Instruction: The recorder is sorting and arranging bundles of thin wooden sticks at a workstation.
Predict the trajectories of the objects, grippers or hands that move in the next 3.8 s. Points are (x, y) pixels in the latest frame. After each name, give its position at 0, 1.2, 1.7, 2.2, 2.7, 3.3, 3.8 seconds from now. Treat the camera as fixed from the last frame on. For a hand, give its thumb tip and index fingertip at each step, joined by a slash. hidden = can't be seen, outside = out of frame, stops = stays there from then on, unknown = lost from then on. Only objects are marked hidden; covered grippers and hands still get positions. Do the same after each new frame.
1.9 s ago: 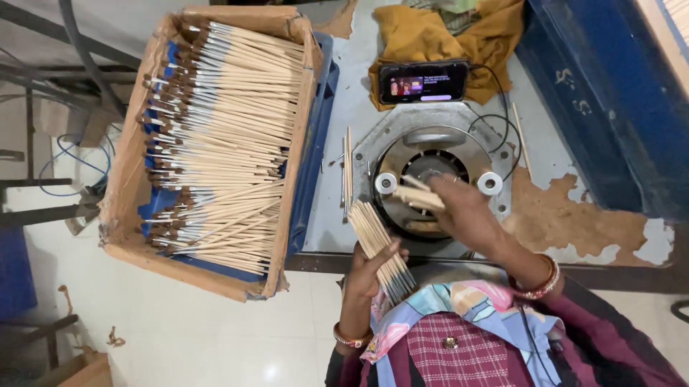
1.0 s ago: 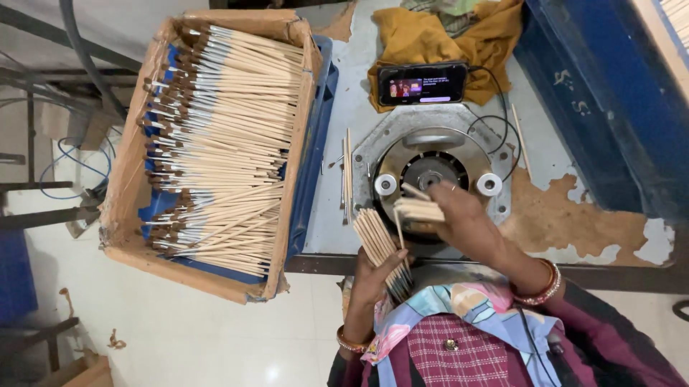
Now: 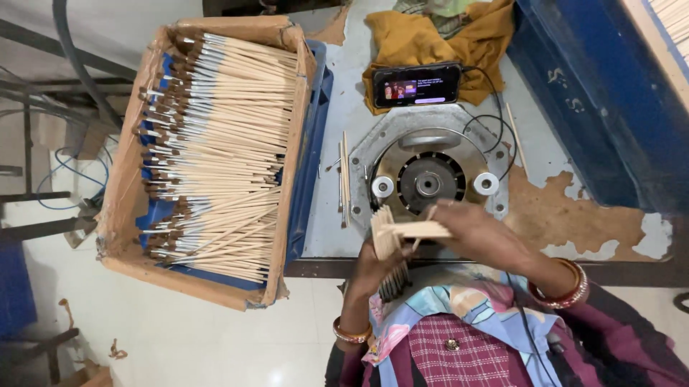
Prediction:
bundle of wooden paintbrushes: (389, 249) (380, 256) (378, 240) (381, 252) (385, 251) (384, 242) (383, 245)
small bunch of wooden paintbrushes: (434, 229) (431, 193) (465, 202) (432, 197) (435, 193) (449, 214) (429, 187)
left hand: (406, 247)/(402, 235) (382, 242)/(380, 232) (396, 241)/(397, 233) (394, 248)/(394, 238) (389, 240)/(386, 229) (402, 241)/(401, 230) (395, 241)/(393, 233)
right hand: (441, 232)/(429, 214) (443, 195)/(432, 178) (446, 215)/(441, 196) (435, 209)/(426, 189) (446, 192)/(437, 175) (450, 220)/(433, 202) (442, 195)/(437, 183)

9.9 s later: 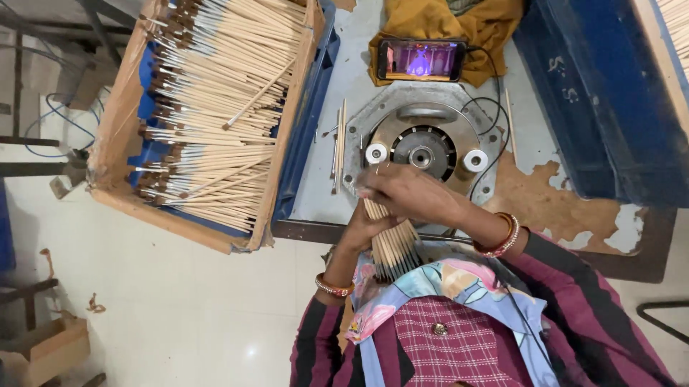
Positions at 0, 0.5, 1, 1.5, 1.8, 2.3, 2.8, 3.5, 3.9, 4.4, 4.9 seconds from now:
thick bundle of wooden paintbrushes: (390, 236) (377, 222) (368, 232) (383, 225) (362, 237) (379, 223) (368, 233) (369, 229) (384, 226) (370, 235) (379, 228)
small bunch of wooden paintbrushes: hidden (422, 171) (442, 159) (408, 193) (427, 155) (406, 204) (424, 163) (428, 160) (408, 207) (423, 164) (434, 156)
left hand: (397, 217)/(394, 195) (387, 207)/(377, 195) (366, 204)/(363, 194) (396, 219)/(388, 193) (354, 205)/(356, 200) (391, 216)/(383, 189) (371, 214)/(366, 203) (368, 209)/(365, 202) (397, 223)/(391, 197) (372, 217)/(367, 207) (385, 210)/(382, 201)
right hand: (366, 197)/(363, 184) (430, 172)/(430, 168) (438, 157)/(443, 153) (407, 206)/(413, 194) (434, 166)/(441, 159) (420, 203)/(412, 188) (433, 165)/(432, 156) (439, 169)/(433, 154) (417, 212)/(411, 193) (434, 170)/(428, 155) (451, 167)/(448, 151)

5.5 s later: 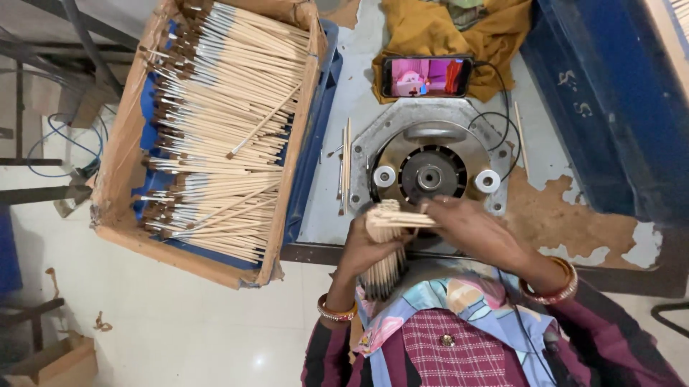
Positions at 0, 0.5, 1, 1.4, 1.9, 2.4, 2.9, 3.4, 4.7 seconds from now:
small bunch of wooden paintbrushes: (420, 220) (429, 187) (434, 183) (425, 204) (433, 182) (436, 211) (429, 181) (433, 188) (414, 225)
left hand: (402, 238)/(397, 215) (382, 241)/(376, 227) (387, 230)/(385, 222) (392, 236)/(385, 220) (378, 226)/(378, 217) (400, 240)/(398, 218) (385, 236)/(379, 224) (389, 236)/(385, 223) (403, 238)/(397, 216)
right hand: (426, 229)/(422, 213) (438, 191)/(431, 179) (456, 191)/(449, 173) (430, 205)/(425, 189) (447, 191)/(441, 170) (439, 221)/(431, 200) (440, 191)/(430, 177) (452, 191)/(443, 168) (426, 228)/(421, 210)

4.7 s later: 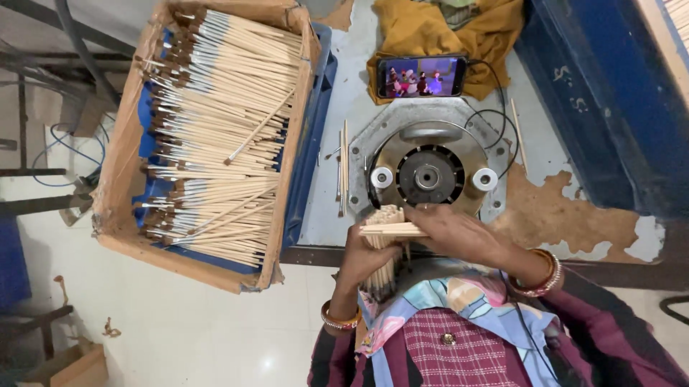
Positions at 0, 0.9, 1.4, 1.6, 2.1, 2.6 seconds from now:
thick bundle of wooden paintbrushes: (380, 254) (380, 252) (373, 249) (379, 251) (373, 260) (376, 240)
small bunch of wooden paintbrushes: (409, 229) (430, 221) (426, 181) (403, 232) (426, 191) (452, 185)
left hand: (399, 241)/(393, 220) (399, 241)/(396, 221) (378, 240)/(374, 229) (397, 245)/(390, 222) (371, 235)/(366, 224) (394, 234)/(387, 223)
right hand: (421, 231)/(415, 214) (431, 232)/(430, 213) (434, 197)/(426, 179) (417, 232)/(413, 216) (437, 192)/(428, 174) (451, 209)/(445, 184)

